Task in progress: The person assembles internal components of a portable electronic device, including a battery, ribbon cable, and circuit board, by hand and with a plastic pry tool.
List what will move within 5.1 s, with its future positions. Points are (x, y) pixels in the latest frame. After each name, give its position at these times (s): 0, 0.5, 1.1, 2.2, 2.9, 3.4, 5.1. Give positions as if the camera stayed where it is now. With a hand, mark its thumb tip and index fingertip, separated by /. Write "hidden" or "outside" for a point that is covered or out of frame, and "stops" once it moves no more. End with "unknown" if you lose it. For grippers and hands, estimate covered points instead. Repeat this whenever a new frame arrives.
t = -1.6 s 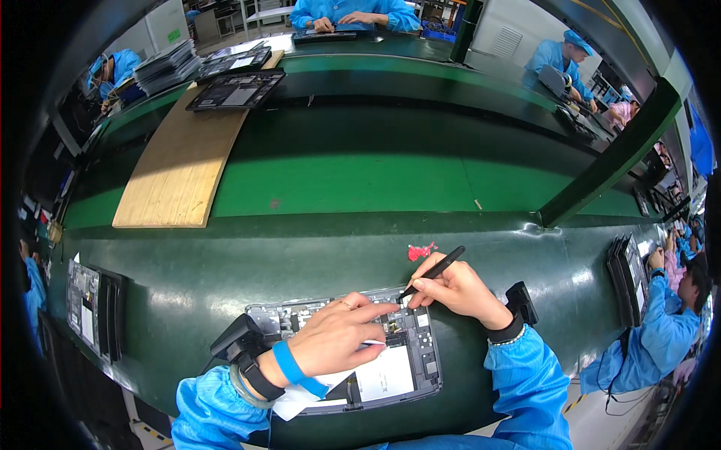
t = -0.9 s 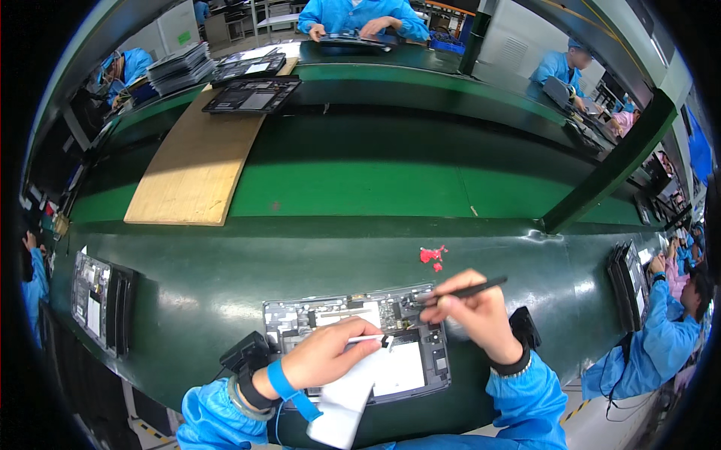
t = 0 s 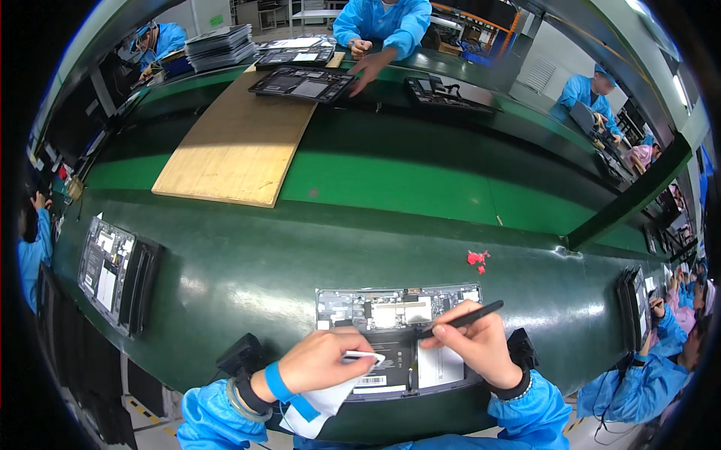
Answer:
opened tablet with exposed battery and circuit board: (398, 342) (398, 342) (398, 342) (400, 340) (304, 132) (296, 97) (296, 97)
black tweezers-like pry tool: (463, 319) (431, 302) (420, 301) (502, 356) (437, 282) (371, 208) (438, 301)
white backing strip with black adhesive pieces: (327, 396) (301, 379) (304, 388) (299, 407) (288, 311) (298, 302) (392, 346)
left hand: (371, 364)/(368, 359) (366, 332)/(362, 325) (359, 340)/(355, 333) (318, 386)/(319, 379) (278, 278)/(279, 271) (302, 298)/(300, 292) (399, 315)/(398, 305)
right hand: (435, 333)/(433, 324) (412, 303)/(420, 300) (403, 301)/(416, 298) (488, 361)/(488, 353) (356, 143)/(346, 143) (357, 206)/(352, 230) (417, 310)/(415, 309)

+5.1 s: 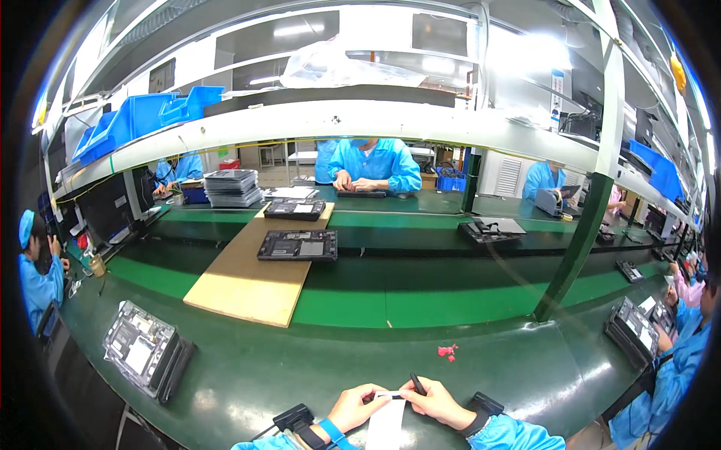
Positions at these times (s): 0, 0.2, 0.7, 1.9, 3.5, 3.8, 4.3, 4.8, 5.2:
black tweezers-like pry tool: (418, 386) (418, 389) (413, 395) (417, 395) (415, 406) (417, 404) (416, 403) (419, 403) (413, 408)
white backing strip with black adhesive pieces: (385, 424) (383, 425) (384, 434) (396, 440) (383, 445) stops
right hand: (401, 394)/(401, 394) (401, 395)/(400, 392) (398, 408)/(398, 397) (402, 403)/(398, 396) (399, 411)/(395, 406) (398, 410)/(397, 408) (397, 410)/(396, 404) (400, 408)/(397, 406) (398, 410)/(397, 410)

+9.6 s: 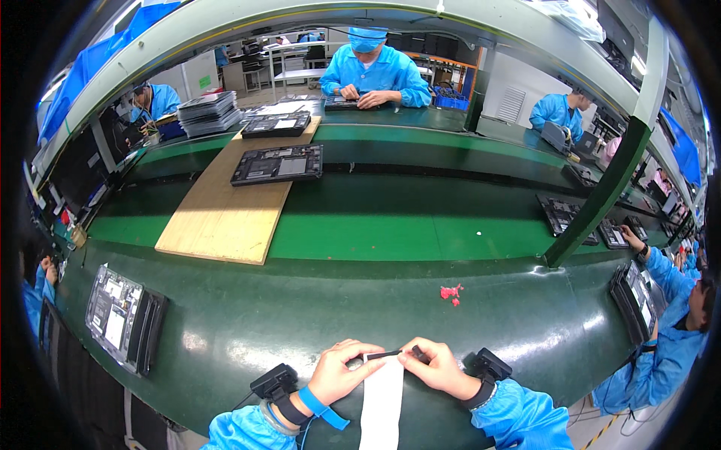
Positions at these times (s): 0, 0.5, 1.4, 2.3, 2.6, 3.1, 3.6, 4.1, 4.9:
left hand: (383, 365)/(380, 355) (376, 359)/(376, 351) (375, 357)/(374, 353) (369, 351)/(368, 348) (369, 353)/(367, 349) (371, 355)/(367, 352) (374, 362)/(371, 356) (381, 368)/(380, 358) (380, 367)/(377, 361)

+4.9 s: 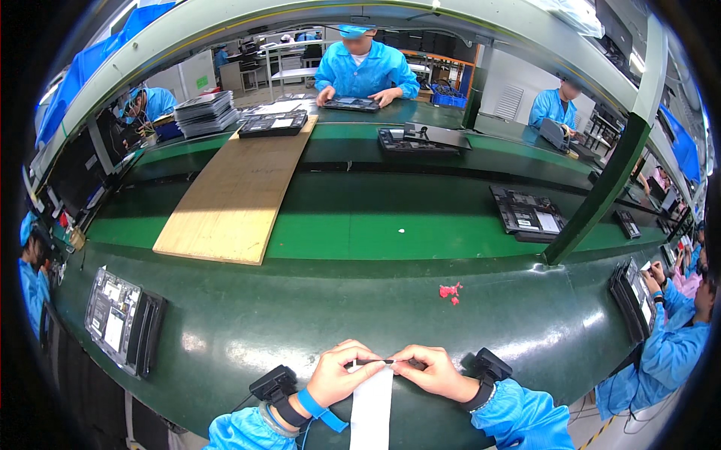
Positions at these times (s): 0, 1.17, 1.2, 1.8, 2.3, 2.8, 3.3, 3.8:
black tweezers-like pry tool: (416, 363) (413, 363) (413, 364) (409, 366) (402, 368) (390, 366) hidden hidden
left hand: (380, 367)/(376, 361) (381, 368)/(380, 361) (382, 369)/(381, 362) (381, 370)/(379, 364) (377, 371)/(374, 365) (367, 371)/(361, 365) (367, 376)/(363, 372) (372, 383)/(371, 375)
right hand: (395, 368)/(392, 360) (394, 369)/(390, 361) (394, 369)/(389, 361) (392, 372)/(389, 365) (387, 373)/(385, 364) (385, 371)/(383, 365) outside (455, 432)/outside

